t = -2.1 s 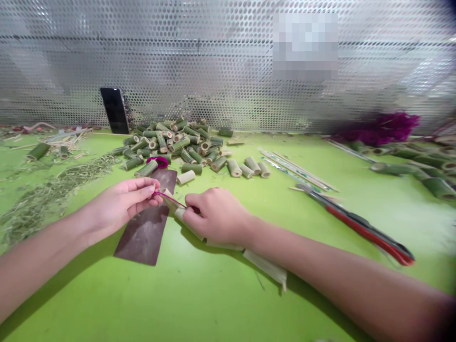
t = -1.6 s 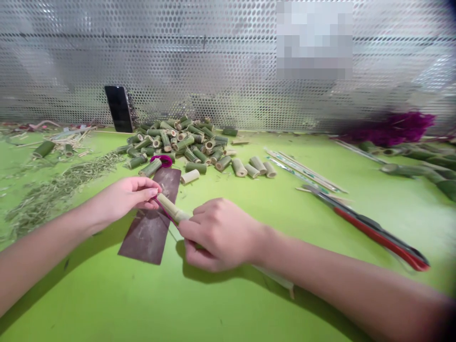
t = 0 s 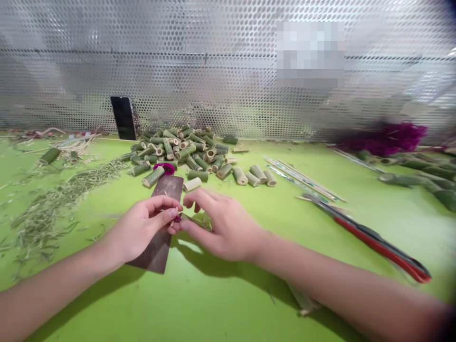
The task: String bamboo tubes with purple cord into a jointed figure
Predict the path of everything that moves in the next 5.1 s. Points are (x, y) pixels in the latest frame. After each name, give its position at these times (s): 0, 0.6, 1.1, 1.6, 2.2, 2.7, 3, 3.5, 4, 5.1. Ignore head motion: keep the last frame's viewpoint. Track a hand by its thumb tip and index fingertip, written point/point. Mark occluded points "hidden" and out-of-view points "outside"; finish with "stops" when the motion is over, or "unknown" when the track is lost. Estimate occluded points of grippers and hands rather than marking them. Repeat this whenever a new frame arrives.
bamboo tubes strung on purple cord: (203, 222) (201, 224) (202, 221) (200, 223) (204, 224) (199, 229) (212, 238) (214, 244) (189, 225) (210, 238)
left hand: (188, 211)/(183, 212) (190, 212)/(184, 214) (189, 211)/(185, 212) (182, 203)/(178, 203) (185, 206)/(183, 207) (185, 204)/(179, 205) (185, 204)/(180, 200) (193, 209)/(186, 210) (181, 209)/(177, 212) (185, 214)/(183, 204)
right hand: (181, 223)/(183, 211) (182, 221)/(181, 218) (187, 217)/(188, 220) (185, 222)/(180, 212) (189, 213)/(180, 213) (192, 211)/(190, 222) (195, 196)/(197, 215) (188, 202)/(189, 229) (179, 249)/(192, 256) (195, 189)/(195, 193)

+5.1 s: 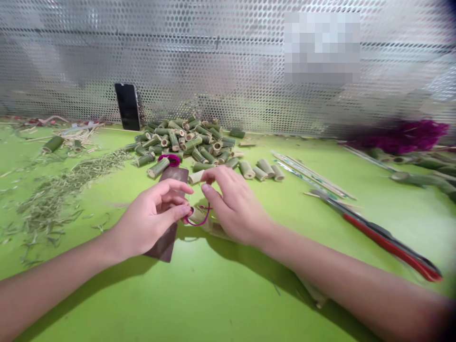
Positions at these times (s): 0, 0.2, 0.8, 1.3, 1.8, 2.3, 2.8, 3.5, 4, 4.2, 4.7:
bamboo tubes strung on purple cord: (217, 231) (218, 222) (215, 216) (236, 234) (209, 219) (224, 227) (218, 225) (213, 227) (215, 228) (215, 226) (222, 224)
left hand: (193, 206)/(190, 196) (191, 204)/(185, 193) (190, 201)/(185, 191) (190, 203)/(184, 193) (189, 200)/(183, 193) (198, 213)/(191, 197) (194, 208)/(184, 196) (191, 204)/(184, 203) (192, 204)/(185, 198) (189, 202)/(183, 197) (190, 204)/(186, 200)
right hand: (203, 182)/(203, 186) (197, 210)/(200, 210) (198, 214)/(193, 205) (200, 216)/(199, 220) (202, 207)/(200, 209) (195, 198)/(187, 201) (192, 206)/(185, 209) (190, 200)/(188, 212) (191, 199)/(189, 210) (193, 195)/(190, 210) (198, 184)/(195, 191)

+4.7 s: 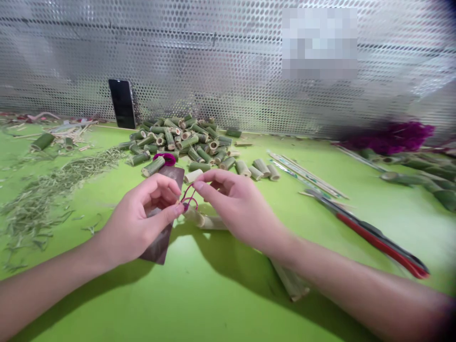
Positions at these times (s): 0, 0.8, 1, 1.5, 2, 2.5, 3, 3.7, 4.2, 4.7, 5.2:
bamboo tubes strung on purple cord: (217, 224) (210, 213) (207, 222) (198, 223) (216, 234) (211, 239) (211, 219) (243, 230) (245, 230) (247, 231) (255, 247)
left hand: (184, 204)/(181, 199) (181, 205)/(178, 201) (184, 207)/(178, 199) (182, 208)/(179, 198) (181, 209)/(182, 201) (185, 210)/(187, 206) (181, 204)/(181, 200) (181, 203)/(179, 196) (178, 199)/(176, 191) (180, 206)/(187, 193) (190, 208)/(190, 208)
right hand: (193, 183)/(190, 190) (183, 209)/(179, 214) (188, 212)/(183, 217) (186, 205)/(182, 213) (187, 208)/(184, 220) (181, 225)/(191, 217) (183, 210)/(185, 220) (216, 156)/(240, 180) (207, 172)/(223, 192) (230, 130)/(245, 159) (128, 126)/(140, 164)

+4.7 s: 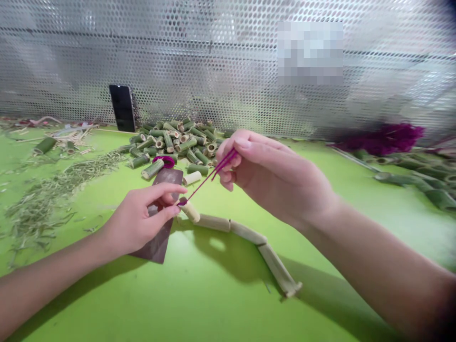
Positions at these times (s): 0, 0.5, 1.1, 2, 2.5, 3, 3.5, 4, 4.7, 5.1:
bamboo tubes strung on purple cord: (241, 229) (246, 243) (251, 251) (258, 239) (247, 229) (277, 272) (284, 282) (279, 275) (251, 214) (253, 218)
left hand: (178, 207)/(185, 195) (188, 209)/(188, 208) (187, 205)/(184, 197) (190, 214)/(186, 211) (188, 195)/(180, 207) (183, 193)/(179, 199) (185, 192)/(176, 199) (177, 187)/(172, 194) (117, 137)/(124, 150) (170, 193)/(169, 191)
right hand: (222, 135)/(237, 162) (130, 134)/(140, 167) unknown

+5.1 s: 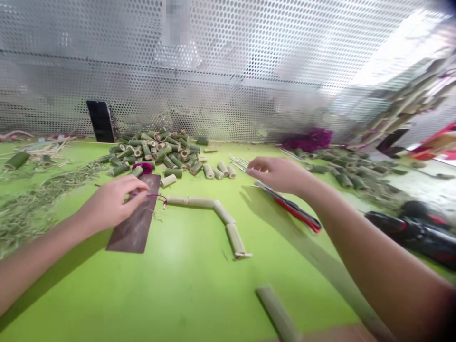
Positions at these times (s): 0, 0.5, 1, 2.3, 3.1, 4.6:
bamboo tubes strung on purple cord: (216, 206) (217, 207) (206, 221) (197, 225) (198, 221) (183, 238)
red and black utility knife: (291, 207) (291, 207) (291, 207) (291, 207) (291, 207) (181, 209)
left hand: (149, 193)/(149, 193) (157, 203)/(155, 207) (156, 202)/(149, 209) (155, 202)/(146, 209) (151, 202)/(147, 207) (139, 181)/(123, 197)
right hand: (247, 169)/(248, 172) (221, 193)/(226, 201) (201, 215)/(228, 233) (211, 219)/(187, 215) (218, 216)/(204, 214) (191, 211)/(177, 209)

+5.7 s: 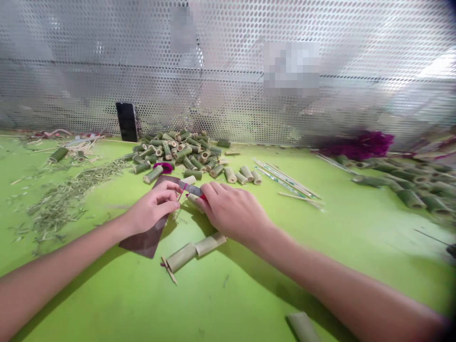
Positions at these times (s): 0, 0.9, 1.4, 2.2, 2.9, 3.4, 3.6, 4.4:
bamboo tubes strung on purple cord: (209, 243) (209, 244) (209, 244) (213, 249) (213, 249) (213, 249) (213, 249) (215, 237)
red and black utility knife: (202, 195) (202, 197) (203, 198) (201, 198) (202, 198) (202, 198) (201, 198) (260, 152)
left hand: (181, 202)/(169, 212) (184, 207)/(168, 217) (179, 207)/(165, 218) (178, 195)/(171, 211) (176, 185)/(169, 186) (185, 195)/(184, 204) (183, 194)/(183, 204) (171, 181)/(175, 179)
right hand: (197, 197)/(206, 201) (198, 198)/(206, 206) (196, 198)/(204, 205) (195, 198)/(201, 206) (193, 196)/(199, 202) (192, 197)/(199, 201) (193, 199)/(199, 201) (256, 152)/(260, 162)

